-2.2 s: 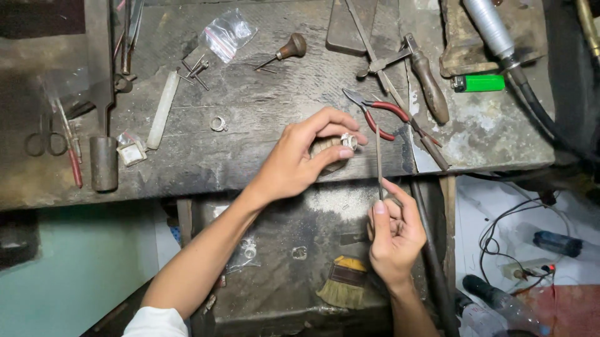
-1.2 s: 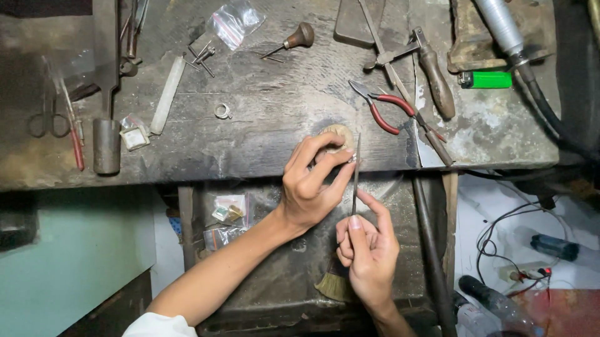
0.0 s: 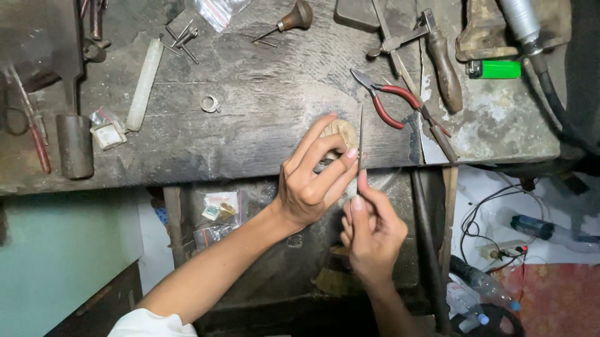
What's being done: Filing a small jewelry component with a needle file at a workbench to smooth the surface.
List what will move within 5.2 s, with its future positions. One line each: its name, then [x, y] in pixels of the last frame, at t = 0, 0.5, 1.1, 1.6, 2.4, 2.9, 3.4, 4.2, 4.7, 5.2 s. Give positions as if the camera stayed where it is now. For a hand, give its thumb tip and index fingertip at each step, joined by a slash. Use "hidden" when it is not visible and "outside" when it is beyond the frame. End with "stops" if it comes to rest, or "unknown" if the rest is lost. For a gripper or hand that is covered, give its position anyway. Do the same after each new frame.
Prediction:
needle file with red handle: [360, 159] [361, 181] [365, 170] [361, 150] [358, 183] [364, 158] [364, 170] [363, 173] [361, 152] [370, 170]
right hand: [355, 202]/[356, 181] [359, 220]/[352, 205] [377, 208]/[372, 187] [363, 192]/[361, 171] [349, 223]/[352, 200] [353, 199]/[356, 178] [352, 207]/[354, 193] [364, 211]/[358, 197] [363, 189]/[361, 172] [377, 208]/[377, 184]

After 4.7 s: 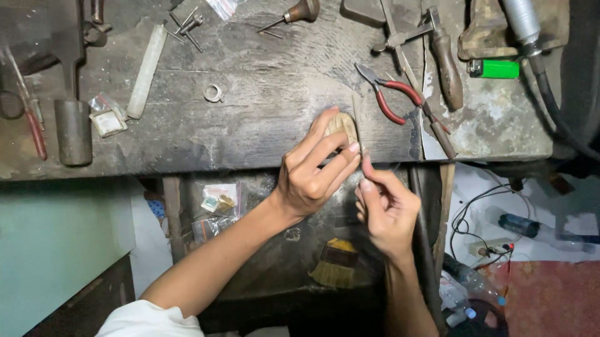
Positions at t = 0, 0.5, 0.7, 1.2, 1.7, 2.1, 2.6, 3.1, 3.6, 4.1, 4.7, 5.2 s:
needle file with red handle: [361, 147] [370, 165] [370, 172] [362, 164] [363, 174] [363, 161] [362, 162] [363, 154] [379, 172] [360, 178] [364, 156] [365, 154]
left hand: [359, 154]/[350, 150] [360, 155]/[348, 157] [358, 151]/[348, 154] [348, 145]/[348, 150] [352, 143]/[347, 154] [354, 145]/[346, 156] [354, 143]/[345, 157] [357, 145]/[352, 151] [358, 151]/[347, 158] [356, 149]/[352, 149] stops
right hand: [363, 183]/[361, 167] [376, 203]/[376, 179] [380, 208]/[378, 183] [364, 203]/[366, 173] [367, 212]/[369, 185] [363, 202]/[368, 172] [359, 204]/[366, 175] [357, 194]/[367, 164] [370, 206]/[382, 179] [355, 216]/[361, 190] [353, 193]/[365, 164] [352, 190]/[366, 164]

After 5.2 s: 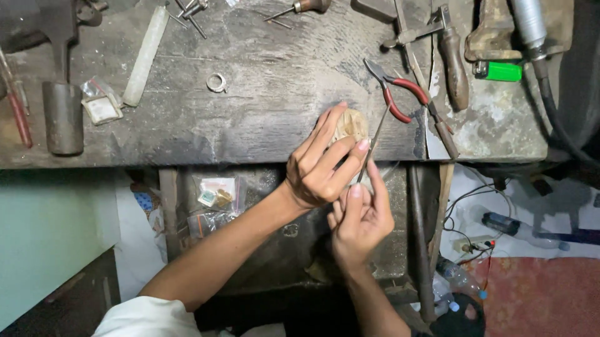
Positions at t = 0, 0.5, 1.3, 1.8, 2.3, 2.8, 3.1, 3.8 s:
needle file with red handle: [369, 152] [360, 169] [362, 169] [370, 145] [369, 149] [368, 162] [381, 146] [364, 174]
right hand: [355, 188]/[370, 162] [348, 206]/[362, 180] [349, 207]/[362, 183] [366, 184]/[373, 159] [369, 188]/[373, 164] [368, 203]/[374, 179] [381, 183]/[385, 156] [362, 211]/[368, 185]

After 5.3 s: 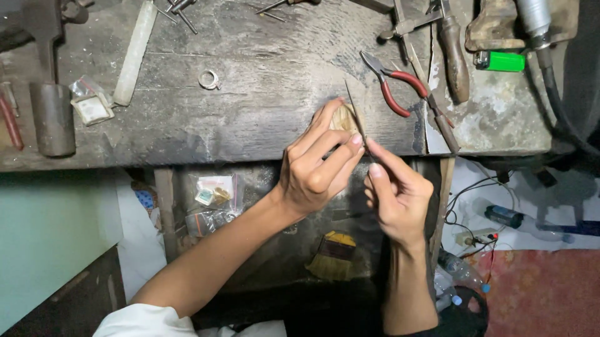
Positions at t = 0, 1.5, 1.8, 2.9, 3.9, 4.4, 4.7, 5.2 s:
needle file with red handle: [361, 129] [365, 151] [370, 139] [367, 153] [365, 157] [370, 140] [368, 139] [370, 167]
left hand: [363, 139]/[362, 141] [362, 138]/[360, 142] [363, 140]/[361, 142] [363, 141]/[359, 142] [362, 141]/[359, 142] [364, 139]/[359, 143] [363, 139]/[360, 143] [363, 146]/[352, 153]
right hand: [376, 167]/[371, 144] [364, 188]/[370, 162] [360, 185]/[370, 158] [352, 187]/[367, 162] [355, 195]/[365, 170] [362, 178]/[372, 155] [368, 180]/[373, 157] [366, 208]/[372, 178]

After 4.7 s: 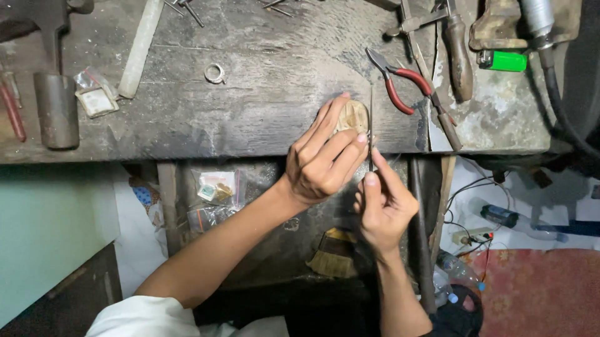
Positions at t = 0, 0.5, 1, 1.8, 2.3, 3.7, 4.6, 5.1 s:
needle file with red handle: [370, 137] [372, 164] [363, 161] [368, 143] [363, 164] [365, 156] [369, 148] [368, 152]
left hand: [368, 135]/[365, 139] [369, 141]/[357, 148] [367, 141]/[355, 154] [368, 139]/[362, 146] [365, 142]/[352, 152] [370, 139]/[361, 144] [370, 141]/[364, 140] [371, 141]/[366, 140]
right hand: [369, 177]/[375, 155] [368, 205]/[374, 175] [358, 203]/[365, 173] [362, 186]/[371, 159] [348, 201]/[363, 176] [353, 199]/[368, 171] [368, 186]/[372, 158] [368, 190]/[369, 167]

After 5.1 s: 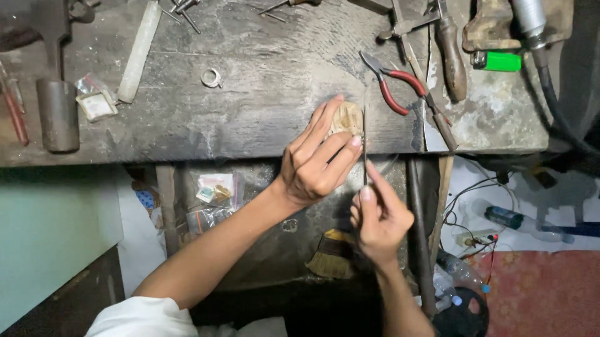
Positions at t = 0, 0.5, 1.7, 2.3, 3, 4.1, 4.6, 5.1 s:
needle file with red handle: [365, 153] [395, 149] [363, 134] [345, 132] [334, 138] [332, 130] [340, 119] [341, 121]
small silver ring: [360, 140] hidden [363, 110] [348, 105] stops
left hand: [364, 141]/[360, 140] [365, 126]/[367, 123] [356, 112]/[367, 107] [346, 107]/[341, 105] [330, 101]/[322, 114] [330, 103]/[350, 94] [331, 103]/[354, 86] [329, 104]/[352, 88]
right hand: [365, 190]/[366, 167] [388, 191]/[395, 161] [352, 177]/[367, 146] [325, 171]/[342, 147] [311, 184]/[326, 160] [302, 166]/[317, 155] [315, 154]/[327, 140] [316, 157]/[328, 144]

